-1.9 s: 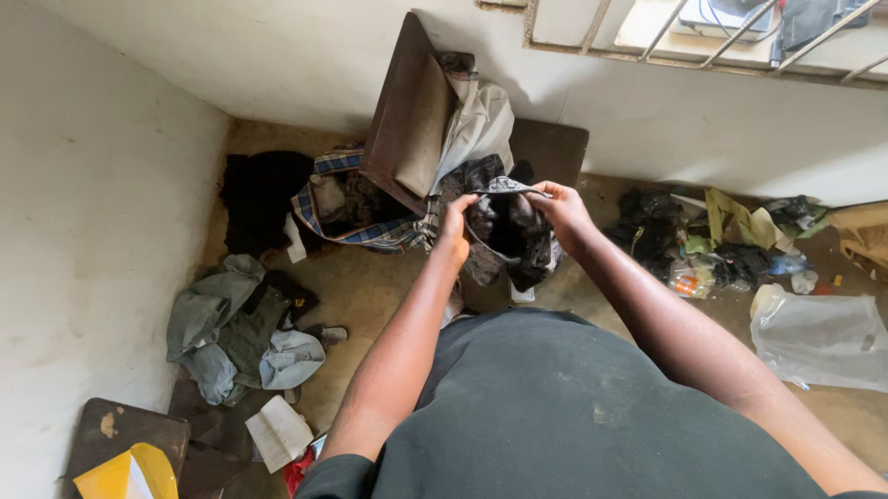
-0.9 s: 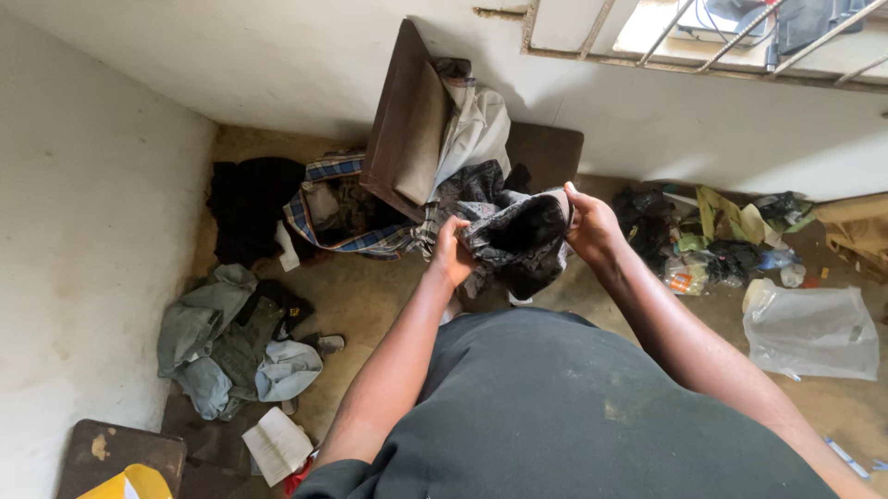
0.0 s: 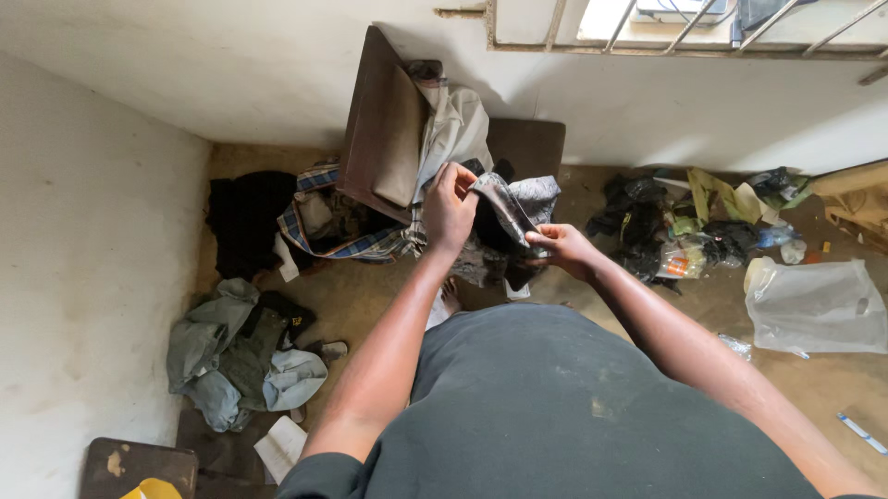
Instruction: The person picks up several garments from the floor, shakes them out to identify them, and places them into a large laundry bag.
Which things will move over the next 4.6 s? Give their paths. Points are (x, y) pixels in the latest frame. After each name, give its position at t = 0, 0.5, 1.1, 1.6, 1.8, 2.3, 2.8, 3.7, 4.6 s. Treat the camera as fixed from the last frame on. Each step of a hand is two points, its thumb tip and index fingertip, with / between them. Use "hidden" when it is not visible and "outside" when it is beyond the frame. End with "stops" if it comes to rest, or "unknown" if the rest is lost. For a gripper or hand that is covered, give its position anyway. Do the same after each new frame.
dark patterned collared shirt: (508, 227) (504, 238) (553, 234) (501, 226) (479, 256) (439, 341) (403, 434) (446, 338) (465, 332)
left hand: (479, 187)/(470, 183) (486, 205)/(476, 201) (482, 234)/(477, 208) (419, 225)/(388, 240) (392, 279)/(363, 282) (340, 396)/(328, 385) (307, 497)/outside (341, 458)/(337, 466) (440, 331)/(434, 324)
right hand: (528, 239)/(526, 244) (507, 230)/(500, 212) (615, 197)/(602, 189) (576, 193)/(574, 165) (572, 182)/(583, 171) (525, 200)/(512, 203) (492, 310)/(477, 314) (495, 195)/(477, 178) (453, 327)/(456, 315)

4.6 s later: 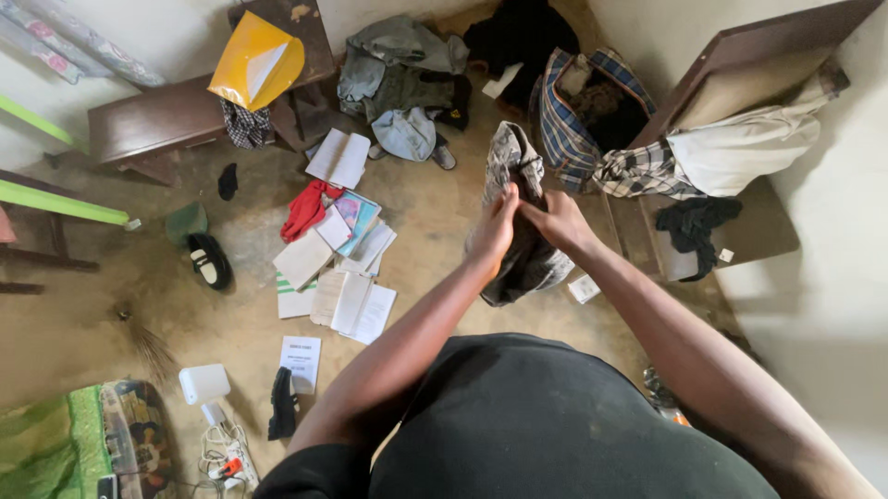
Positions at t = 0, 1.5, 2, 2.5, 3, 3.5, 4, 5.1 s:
dark patterned collared shirt: (519, 222) (454, 221) (468, 192) (466, 228) (537, 296) (551, 370) (567, 380) (505, 355)
left hand: (515, 195)/(510, 194) (426, 227)/(419, 191) (453, 153)/(448, 128) (414, 205)/(422, 193) (403, 288)/(484, 297) (551, 393)/(568, 405) (554, 411)/(579, 430) (521, 303)/(547, 342)
right hand: (522, 206)/(530, 208) (515, 221)/(504, 205) (531, 210)/(540, 179) (588, 213)/(584, 207) (652, 269)/(643, 258) (662, 428)/(654, 405) (703, 400)/(716, 385) (580, 459)/(555, 395)

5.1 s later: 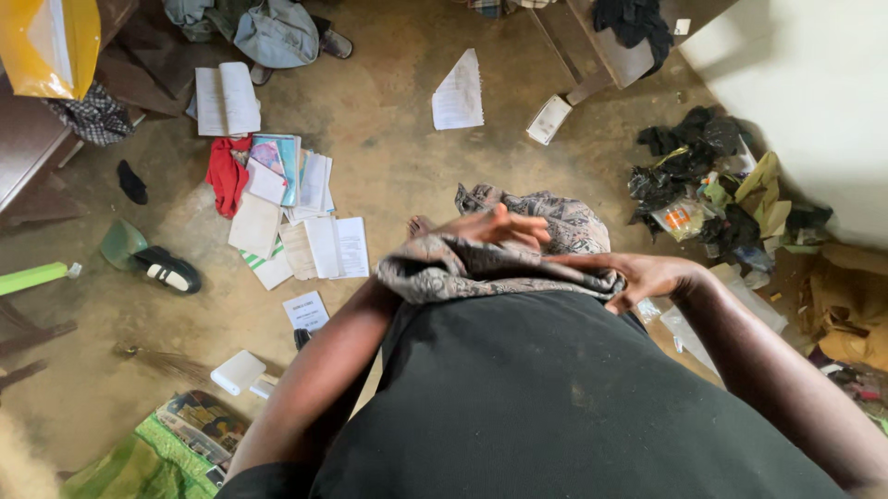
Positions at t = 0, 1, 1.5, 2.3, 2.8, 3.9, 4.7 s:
dark patterned collared shirt: (502, 256) (523, 224) (516, 233) (535, 208) (533, 246) (505, 152) (423, 156)
left hand: (498, 207)/(540, 227) (443, 221)/(447, 225) (450, 252)/(459, 234) (461, 201)/(446, 227) (475, 223)/(458, 221) (399, 70)/(396, 105) (371, 177)/(394, 201)
right hand: (610, 315)/(563, 261) (590, 224)/(586, 238) (576, 242)/(587, 203) (613, 183)/(607, 189) (594, 247)/(594, 241) (577, 158)/(566, 140) (480, 169)/(471, 150)

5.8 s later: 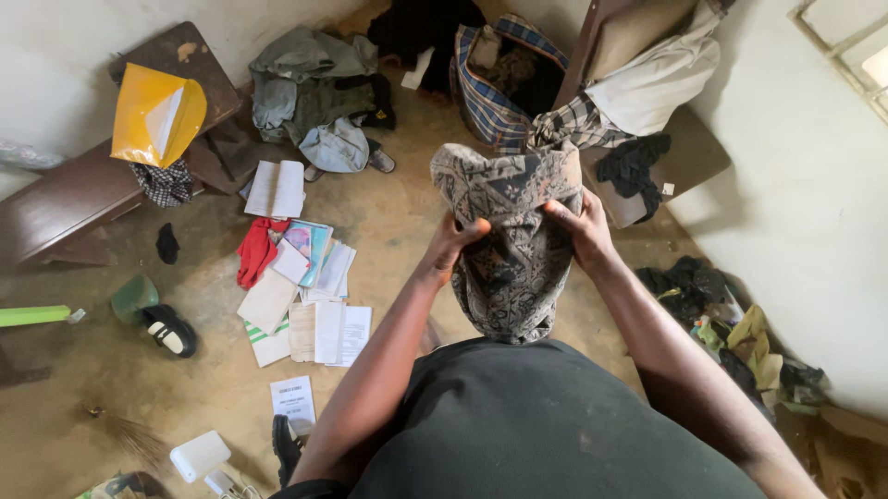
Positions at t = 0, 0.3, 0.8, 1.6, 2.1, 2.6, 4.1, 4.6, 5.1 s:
dark patterned collared shirt: (511, 236) (537, 223) (540, 223) (450, 169) (375, 180) (412, 103) (469, 44) (483, 63) (486, 40)
blue plaid laundry bag: (506, 80) (506, 80) (506, 80) (506, 80) (506, 80) (506, 80) (506, 80) (503, 72) (500, 58)
left hand: (483, 226)/(474, 188) (473, 210)/(498, 185) (503, 192)/(507, 173) (435, 238)/(445, 230) (345, 132)/(362, 142) (380, 50)/(409, 76) (432, 47)/(434, 46) (438, 76)/(438, 78) (443, 70)/(441, 70)
right hand: (547, 206)/(543, 187) (578, 198)/(565, 178) (567, 177)/(550, 157) (473, 112)/(467, 115) (392, 120)/(396, 129) (426, 106)/(435, 110) (478, 35)/(474, 45) (477, 63)/(484, 81) (457, 68)/(469, 61)

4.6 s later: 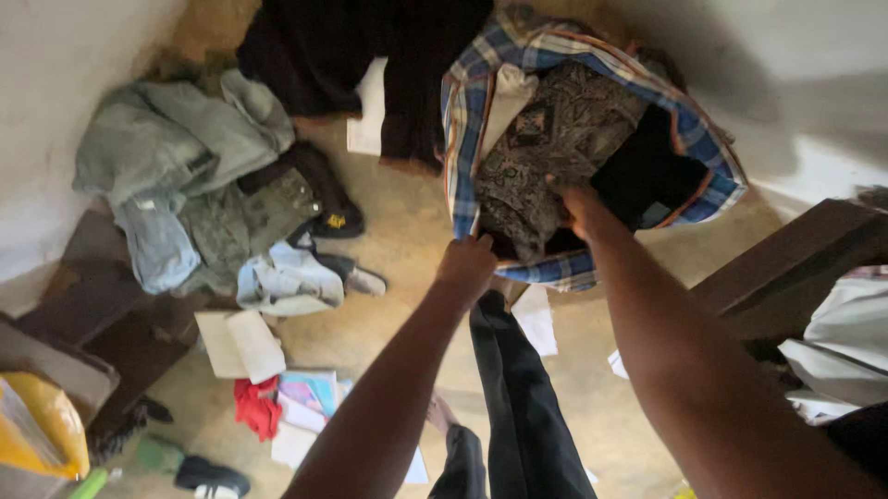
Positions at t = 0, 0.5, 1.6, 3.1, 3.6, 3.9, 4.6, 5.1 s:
dark patterned collared shirt: (552, 152) (565, 127) (529, 351) stops
olive green garment: (247, 222) (247, 222) (247, 222) outside outside outside outside outside
blue plaid laundry bag: (590, 152) (585, 128) (552, 197) stops
left hand: (483, 265)/(481, 263) (494, 264)/(488, 258) outside/(226, 465) (133, 472)/(154, 425) outside outside outside outside
right hand: (546, 178)/(555, 184) (511, 209)/(528, 172) (319, 388)/(324, 371) outside outside outside outside outside

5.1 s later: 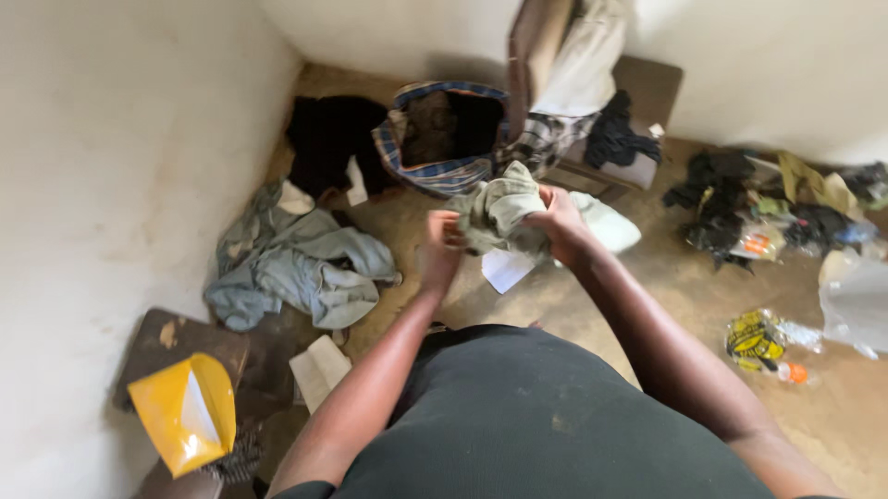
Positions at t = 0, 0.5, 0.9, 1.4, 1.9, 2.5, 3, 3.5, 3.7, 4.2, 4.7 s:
olive green garment: (511, 215) (608, 248) (648, 247) (576, 222) (548, 279) (590, 357) (682, 375) (701, 361) (682, 323) (705, 179) (728, 77)
left hand: (464, 234)/(453, 216) (548, 213)/(545, 212) (566, 173)/(573, 155) (539, 233)/(573, 202) (537, 265)/(536, 254) (617, 303)/(604, 303) (681, 368)/(681, 353) (696, 336)/(693, 319) (701, 288)/(686, 276) (777, 97)/(781, 76) (724, 118)/(694, 93)
right hand: (517, 222)/(508, 198) (689, 231)/(664, 199) (791, 240)/(784, 236) (676, 258)/(668, 230) (606, 295)/(619, 289) (618, 340)/(621, 322) (697, 368)/(713, 342) (712, 340)/(713, 326) (740, 307)/(772, 304) (706, 199)/(696, 202) (718, 106)/(706, 116)

